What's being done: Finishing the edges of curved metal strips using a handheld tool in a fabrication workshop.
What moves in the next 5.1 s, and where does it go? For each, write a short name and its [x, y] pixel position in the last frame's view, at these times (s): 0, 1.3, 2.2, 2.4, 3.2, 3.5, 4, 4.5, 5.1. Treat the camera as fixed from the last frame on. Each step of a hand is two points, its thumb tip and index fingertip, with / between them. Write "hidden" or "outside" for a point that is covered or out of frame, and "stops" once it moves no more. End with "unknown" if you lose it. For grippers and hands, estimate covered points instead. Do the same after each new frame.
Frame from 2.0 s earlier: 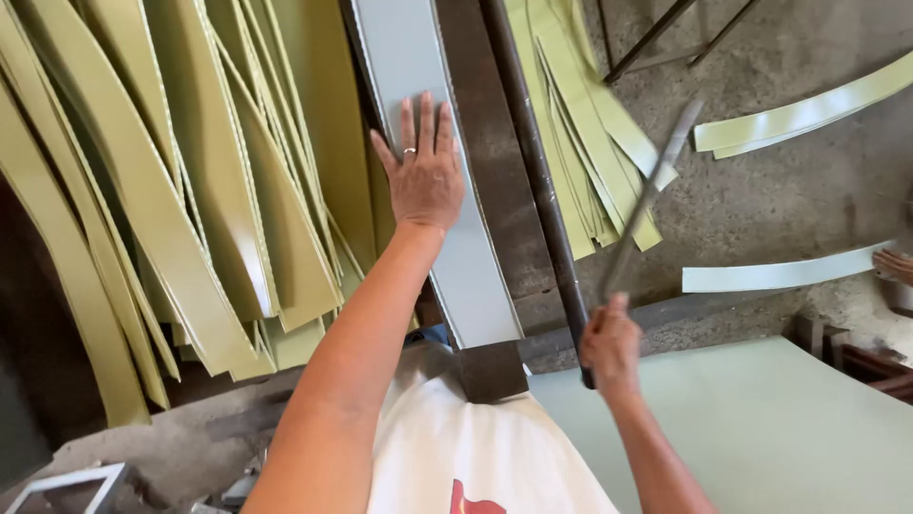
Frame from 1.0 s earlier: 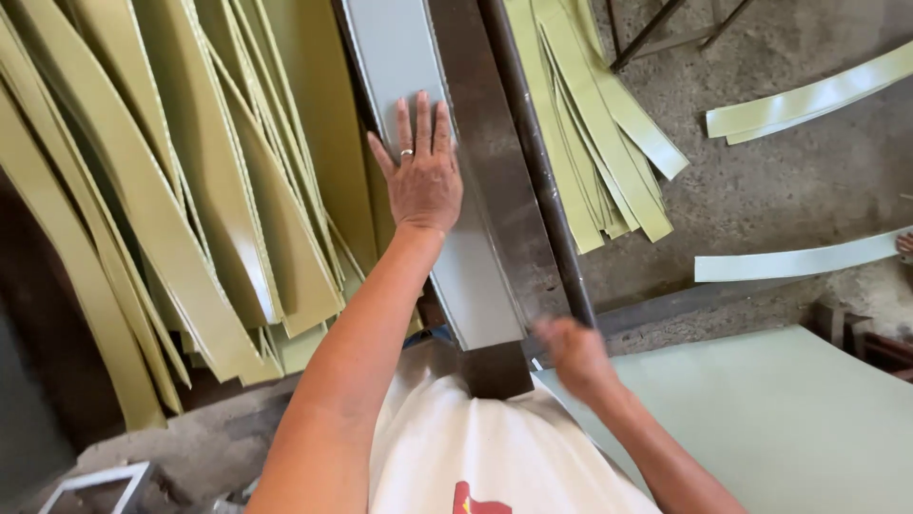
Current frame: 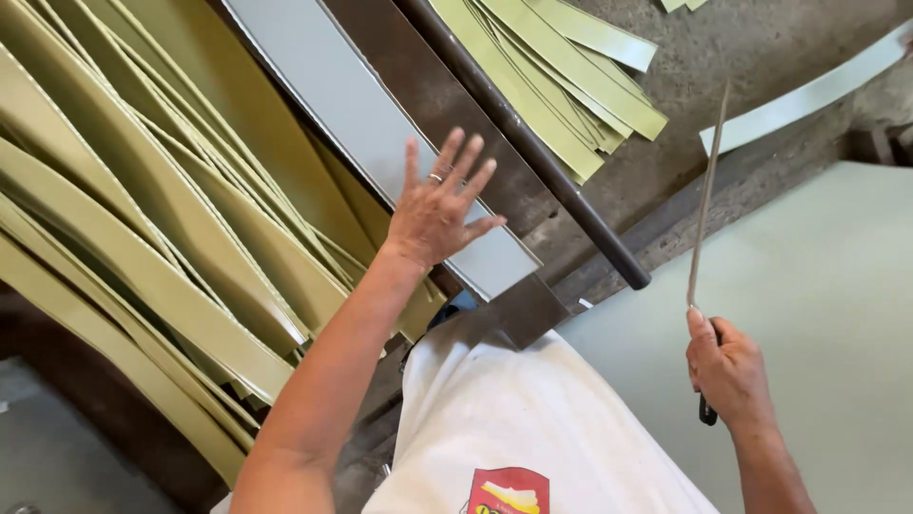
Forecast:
curved grey metal strip: [357, 117] [404, 147] [385, 115] [389, 116] [434, 162] [453, 185] [456, 184] [471, 204] [475, 253]
flat metal bar tool with black handle: [702, 236] [648, 291] [551, 269] [644, 189] [603, 191] [688, 140] [529, 223] [552, 169] [631, 250]
left hand: [503, 223]/[491, 165] [506, 214]/[534, 186] [442, 157]/[418, 117] [445, 156]/[418, 117] [408, 92]/[371, 54] [422, 127]/[391, 90] [424, 127]/[394, 88] [429, 125]/[400, 88] [422, 166]/[394, 130]
right hand: [689, 313]/[691, 352] [675, 378]/[686, 395] [614, 311]/[620, 335] [637, 284]/[631, 306] [646, 274]/[667, 297] [694, 230]/[687, 269] [576, 277]/[604, 304] [560, 268]/[609, 271] [615, 334]/[644, 350]

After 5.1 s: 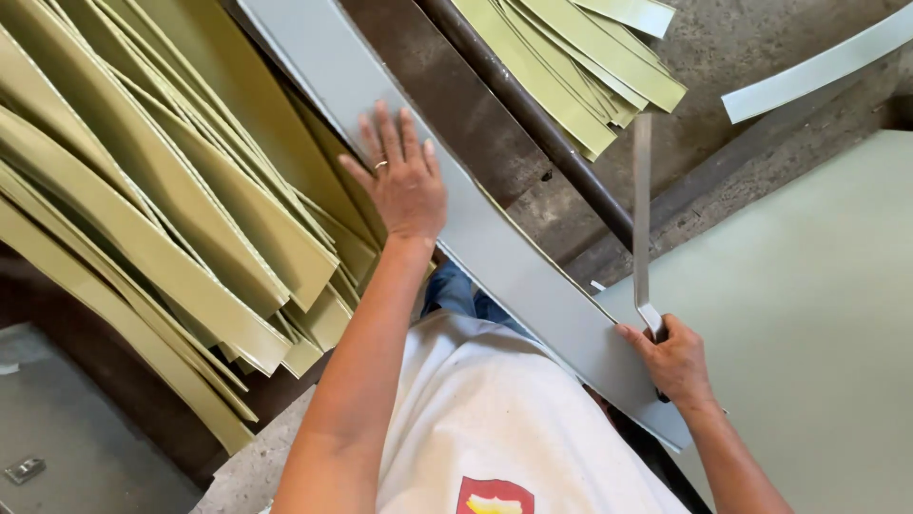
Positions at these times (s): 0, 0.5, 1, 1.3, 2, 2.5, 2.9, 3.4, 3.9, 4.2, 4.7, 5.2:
curved grey metal strip: [478, 236] [493, 240] [490, 232] [486, 230] [470, 223] [463, 207] [474, 217] [506, 251] [531, 293] [524, 293] [520, 279] [520, 284]
flat metal bar tool with black handle: [642, 243] [684, 203] [534, 238] [518, 225] [596, 146] [626, 66] [559, 177] [607, 189] [630, 234] [655, 188] [655, 155] [503, 208]
left hand: [428, 146]/[402, 109] [438, 144]/[414, 105] [442, 141]/[418, 102] [444, 141]/[417, 106] [387, 82]/[363, 45] [389, 82]/[361, 46] [399, 82]/[373, 47] [413, 120]/[387, 86] [405, 132]/[375, 101] [414, 135]/[386, 96] stops
right hand: [621, 328]/[652, 348] [669, 270]/[664, 300] [587, 297]/[614, 326] [564, 282]/[588, 313] [636, 210]/[639, 245] [638, 141]/[625, 191] [578, 213]/[577, 235] [579, 279]/[611, 293] [605, 324]/[638, 340] [654, 274]/[664, 303] [639, 238]/[646, 282] [568, 238]/[576, 265]

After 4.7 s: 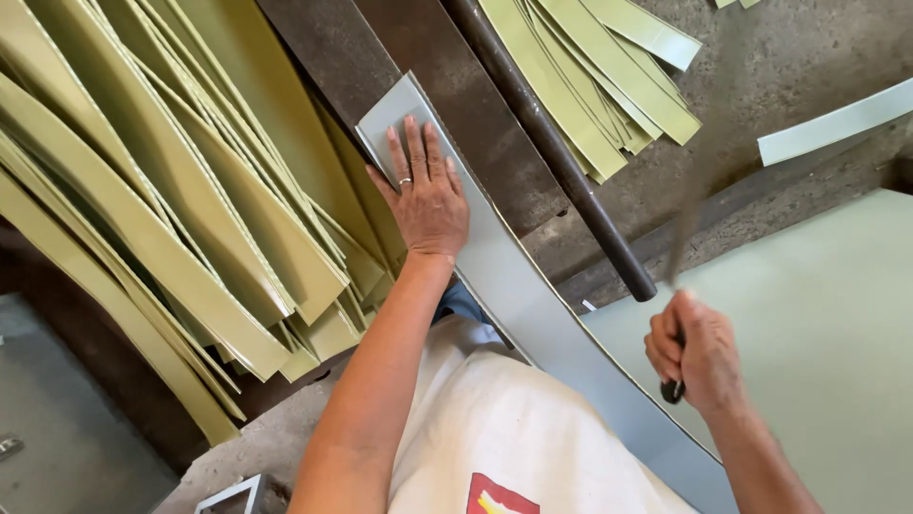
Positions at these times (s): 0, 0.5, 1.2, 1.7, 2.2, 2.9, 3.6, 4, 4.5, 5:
curved grey metal strip: [542, 326] [542, 330] [547, 332] [545, 321] [543, 320] [546, 320] [542, 328] [551, 328] [484, 230] [366, 87]
flat metal bar tool with black handle: [688, 221] [529, 250] [581, 199] [639, 118] [529, 195] [539, 172] [513, 219] [607, 250] [497, 90] [515, 274]
left hand: [448, 163]/[425, 122] [449, 165]/[426, 123] [435, 144]/[416, 105] [434, 145]/[411, 102] [434, 139]/[411, 100] [434, 138]/[412, 97] [437, 138]/[417, 100] [437, 139]/[410, 102] [507, 302]/[512, 278] [392, 147]/[382, 148]
right hand: [663, 299]/[665, 342] [591, 287]/[597, 315] [617, 262]/[627, 289] [628, 205]/[625, 251] [568, 249]/[581, 276] [557, 224]/[577, 259] [567, 269]/[587, 302] [591, 326]/[620, 336] [518, 208]/[545, 214] [558, 364]/[579, 364]

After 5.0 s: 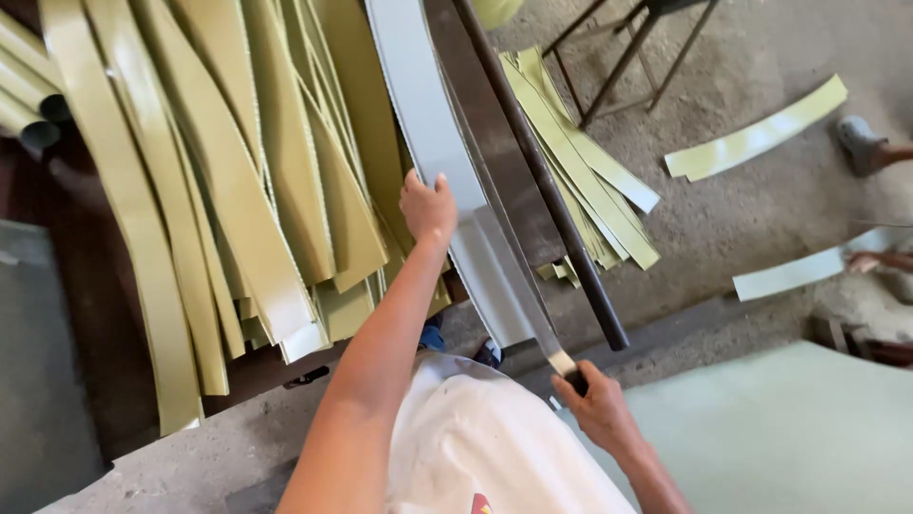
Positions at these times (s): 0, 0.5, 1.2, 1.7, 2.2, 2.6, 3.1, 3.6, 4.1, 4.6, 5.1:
curved grey metal strip: [431, 128] [424, 125] [437, 118] [440, 116] [436, 118] [439, 124] [439, 133] [435, 128] [433, 130] [441, 132] [455, 167]
flat metal bar tool with black handle: [525, 293] [550, 262] [547, 266] [580, 249] [563, 289] [582, 273] [573, 220] [568, 171] [502, 222] [548, 207] [545, 190]
left hand: [439, 176]/[426, 179] [465, 222]/[446, 241] [473, 208]/[448, 230] [471, 206]/[449, 230] [471, 207]/[451, 230] [472, 208]/[452, 227] [455, 198]/[437, 212] [455, 190]/[444, 208] [455, 191]/[441, 209] [457, 183]/[444, 203] [481, 222]/[438, 142]
right hand: [558, 377]/[575, 382] [568, 363]/[577, 381] [576, 342]/[591, 361] [578, 348]/[595, 367] [580, 362]/[601, 382] [583, 372]/[603, 391] [577, 319]/[582, 346] [546, 279]/[553, 302] [526, 288]/[546, 304] [540, 310]/[562, 327] [551, 285]/[565, 300]

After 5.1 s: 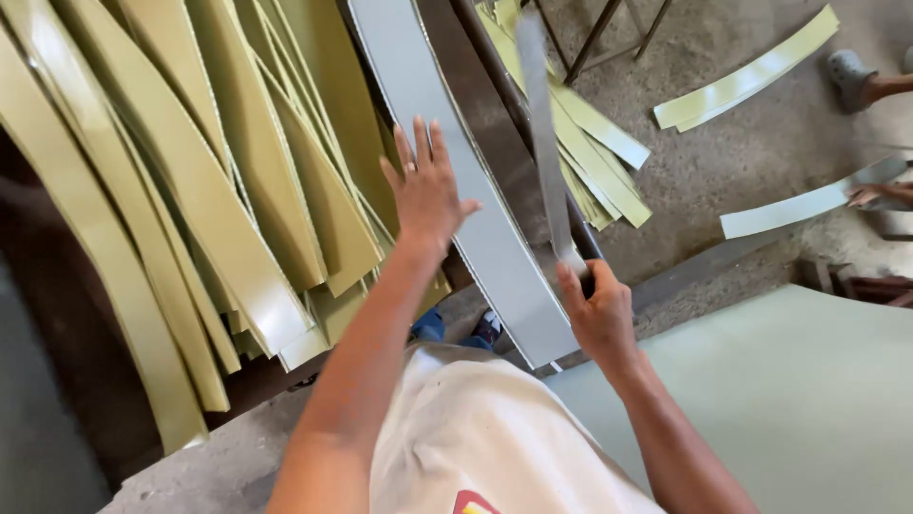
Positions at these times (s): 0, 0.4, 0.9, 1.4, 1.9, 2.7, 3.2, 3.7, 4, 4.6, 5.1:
curved grey metal strip: [449, 150] [454, 157] [458, 166] [467, 195] [465, 211] [483, 233] [481, 230] [482, 232] [493, 248] [493, 244] [486, 243]
flat metal bar tool with black handle: [549, 171] [504, 177] [558, 145] [519, 193] [499, 142] [496, 188] [490, 170] [519, 140] [514, 167] [572, 77] [473, 139]
left hand: [479, 208]/[430, 123] [475, 218]/[434, 118] [477, 219]/[438, 120] [494, 257]/[445, 164] [464, 215]/[423, 117] [490, 260]/[449, 169] [462, 207]/[423, 102] [458, 209]/[421, 107] [461, 218]/[422, 118] [450, 182]/[416, 74] [451, 180]/[417, 73]
right hand: [560, 271]/[574, 285] [529, 246]/[552, 260] [538, 260]/[558, 279] [536, 270]/[557, 287] [511, 232]/[537, 252] [521, 265]/[544, 281] [520, 236]/[539, 252] [523, 236]/[547, 254] [526, 244]/[545, 259] [527, 195]/[543, 215] [499, 213]/[519, 227]

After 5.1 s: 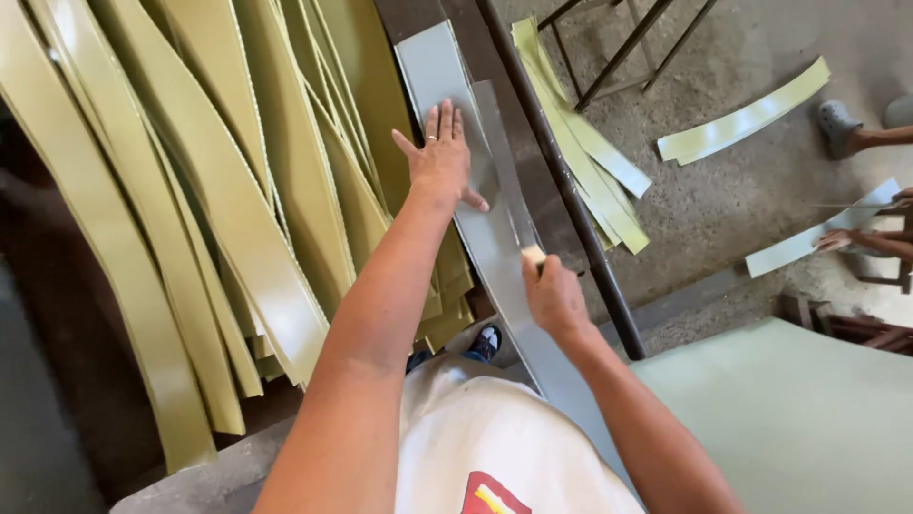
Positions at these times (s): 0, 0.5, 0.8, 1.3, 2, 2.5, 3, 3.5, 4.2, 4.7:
curved grey metal strip: [509, 286] [508, 285] [514, 294] [513, 279] [515, 279] [515, 280] [473, 382] [445, 134] [440, 112] [443, 110]
flat metal bar tool with black handle: [508, 183] [531, 169] [584, 88] [503, 86] [523, 150] [605, 293] [654, 191] [566, 246] [541, 284] [555, 276]
left hand: [479, 220]/[454, 109] [472, 221]/[448, 123] [471, 217]/[443, 113] [470, 214]/[442, 111] [479, 213]/[450, 110] [479, 216]/[449, 113] [441, 347]/[390, 349] [441, 218]/[421, 240] [514, 211]/[492, 177] [494, 204]/[487, 170]
right hand: [528, 259]/[546, 273] [536, 251]/[554, 273] [556, 194]/[561, 216] [504, 176]/[526, 195] [525, 235]/[545, 249] [590, 368]/[616, 385] [666, 294]/[684, 300] [588, 325]/[596, 336] [579, 349]/[594, 352] [593, 336]/[601, 351]

